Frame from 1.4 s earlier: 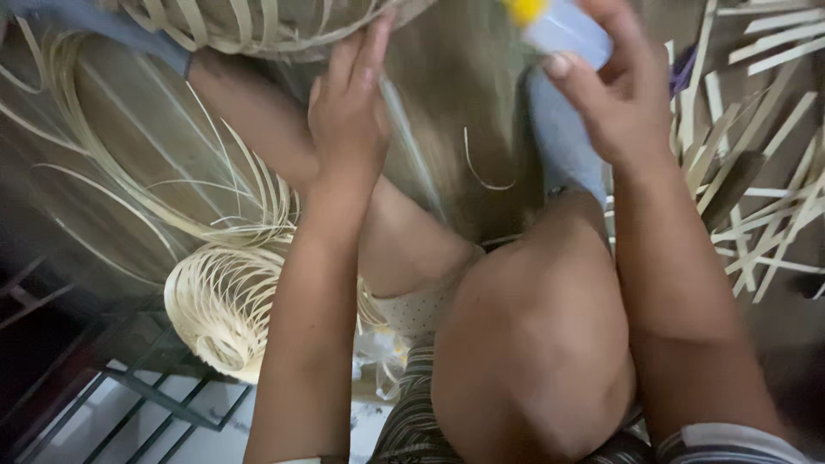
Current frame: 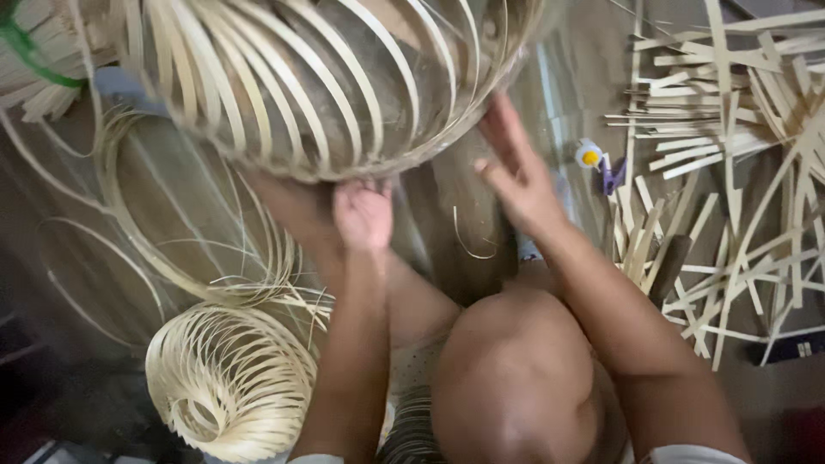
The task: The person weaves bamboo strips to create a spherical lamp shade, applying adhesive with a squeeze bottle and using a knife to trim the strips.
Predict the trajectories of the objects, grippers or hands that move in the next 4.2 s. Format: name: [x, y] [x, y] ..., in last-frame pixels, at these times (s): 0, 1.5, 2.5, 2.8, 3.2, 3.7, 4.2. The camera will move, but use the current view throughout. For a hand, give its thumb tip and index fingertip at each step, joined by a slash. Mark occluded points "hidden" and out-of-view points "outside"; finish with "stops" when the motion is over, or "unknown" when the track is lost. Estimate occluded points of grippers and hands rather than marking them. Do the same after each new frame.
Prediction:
large bamboo lamp shade on mold: [322, 64] [276, 81] [290, 99] [289, 98] [293, 97] [292, 99] [267, 108]
left hand: [349, 184]/[352, 170] [479, 171]/[463, 112] [477, 173]/[470, 115] [473, 177]/[460, 120] [468, 177]/[459, 125] [464, 175]/[455, 119] [465, 170]/[464, 117]
right hand: [477, 163]/[501, 90] [494, 66]/[508, 68] [488, 79]/[504, 84] [482, 91]/[494, 90] [476, 106]/[486, 110] [474, 101]/[484, 106] [500, 120]/[499, 123]

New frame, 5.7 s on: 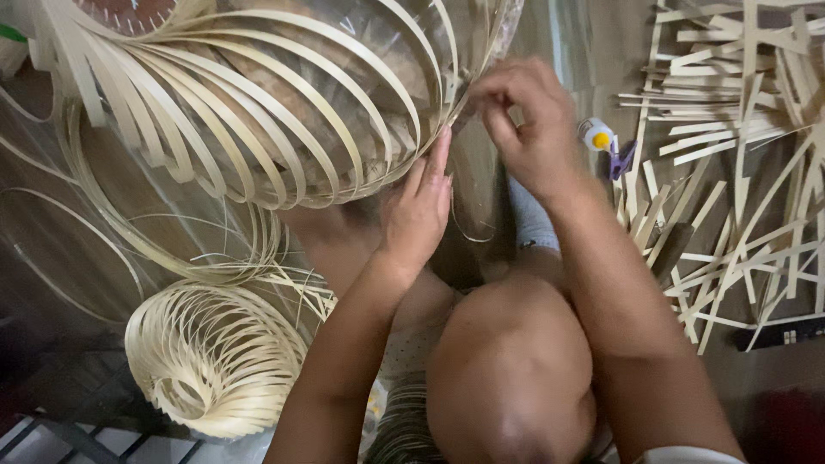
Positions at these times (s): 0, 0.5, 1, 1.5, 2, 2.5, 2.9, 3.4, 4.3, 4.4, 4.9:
large bamboo lamp shade on mold: [251, 80] [255, 78] [256, 70] [281, 81] [266, 92] [267, 98] [269, 105] [268, 105] [264, 99] [263, 96] [266, 73]
knife with dark wooden handle: [670, 253] [670, 253] [670, 253] [722, 270] [776, 289] [643, 194] [595, 163] [560, 223] [576, 124] [581, 115] [742, 124]
left hand: [449, 179]/[444, 130] [442, 178]/[439, 134] [434, 181]/[427, 135] [434, 184]/[431, 137] [445, 180]/[434, 129] [437, 179]/[436, 129] [436, 175]/[436, 129] [439, 173]/[439, 123] [435, 170]/[442, 126] [435, 173]/[443, 128] [445, 172]/[440, 123]
right hand: [480, 101]/[479, 93] [492, 93]/[479, 86] [477, 79]/[485, 49] [621, 219]/[638, 206] [737, 278]/[745, 274] [555, 183]/[579, 148] [524, 170]/[532, 134] [507, 212]/[507, 180] [507, 130]/[516, 107] [519, 122]/[529, 93] [697, 143]/[725, 134]

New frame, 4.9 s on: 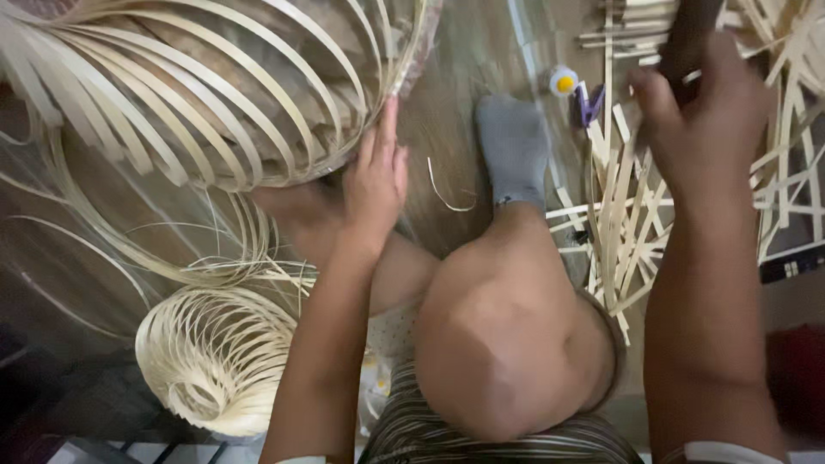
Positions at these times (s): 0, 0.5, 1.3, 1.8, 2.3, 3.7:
large bamboo lamp shade on mold: [200, 71] [190, 81] outside [227, 22] outside outside
knife with dark wooden handle: [679, 58] [653, 176] stops
left hand: [403, 152]/[388, 102] [384, 174]/[366, 129] [406, 165]/[404, 128] [417, 172]/[418, 128] [415, 172]/[402, 133] [422, 146]/[423, 108]
right hand: [642, 86]/[668, 73] [636, 136]/[656, 127] [430, 125]/[423, 104] [463, 127]/[440, 104] [457, 134]/[428, 111] outside

